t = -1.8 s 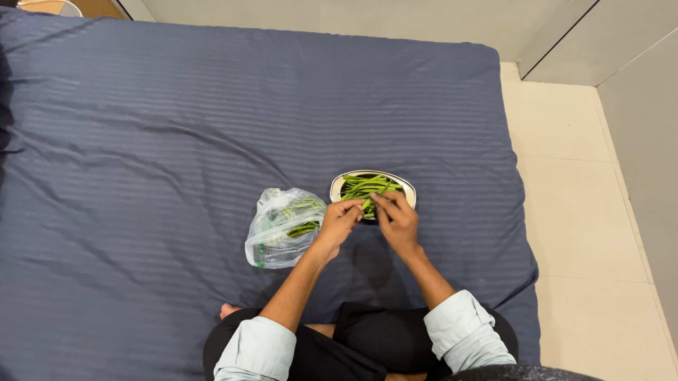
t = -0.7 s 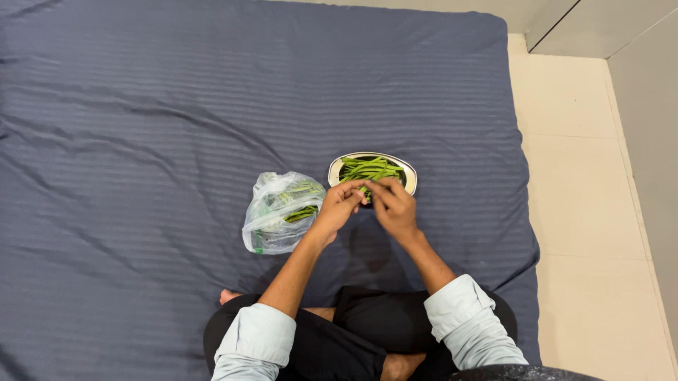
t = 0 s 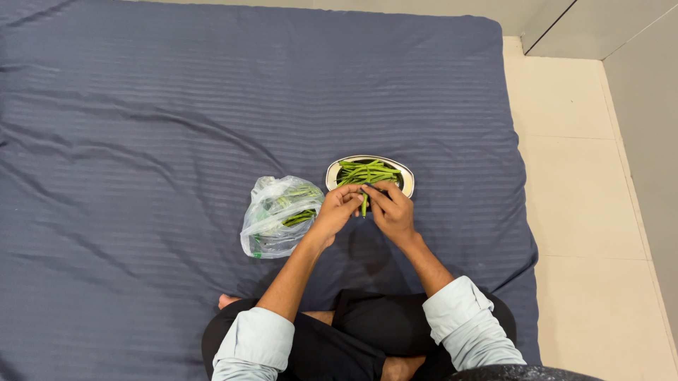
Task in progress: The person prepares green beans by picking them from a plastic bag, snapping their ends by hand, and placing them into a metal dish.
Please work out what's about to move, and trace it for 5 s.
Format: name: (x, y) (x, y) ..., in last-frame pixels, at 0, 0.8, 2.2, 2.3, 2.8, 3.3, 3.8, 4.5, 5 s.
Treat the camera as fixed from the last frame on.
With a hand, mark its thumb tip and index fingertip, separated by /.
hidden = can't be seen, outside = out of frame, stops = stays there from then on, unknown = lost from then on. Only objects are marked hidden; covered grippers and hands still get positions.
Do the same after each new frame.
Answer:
green bean: (364, 203) (364, 199) (363, 194) (365, 190) (375, 184) (367, 186) stops
right hand: (373, 194)/(365, 183) (378, 189)/(375, 176) (371, 193)/(367, 184) (376, 188)/(372, 179) (386, 182)/(385, 175) (383, 189)/(381, 181) (368, 197)/(364, 188) (379, 188)/(378, 178) (378, 188)/(373, 177)

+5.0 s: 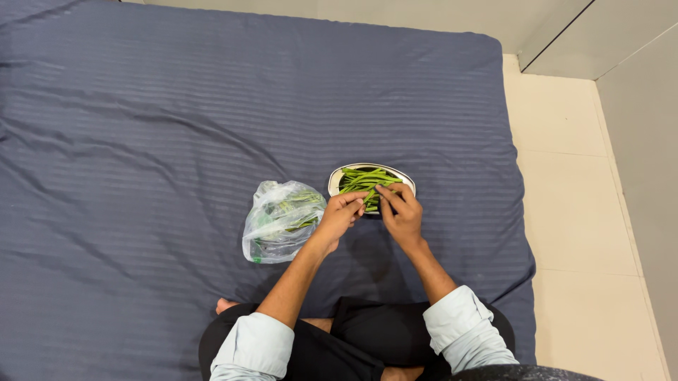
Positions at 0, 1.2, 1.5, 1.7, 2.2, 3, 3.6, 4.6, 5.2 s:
right hand: (381, 196)/(377, 186) (374, 206)/(368, 198) (380, 200)/(375, 190) (378, 200)/(372, 191) (385, 193)/(380, 184) (378, 197)/(380, 188) (375, 202)/(372, 194) (377, 200)/(376, 191) (382, 201)/(377, 190)

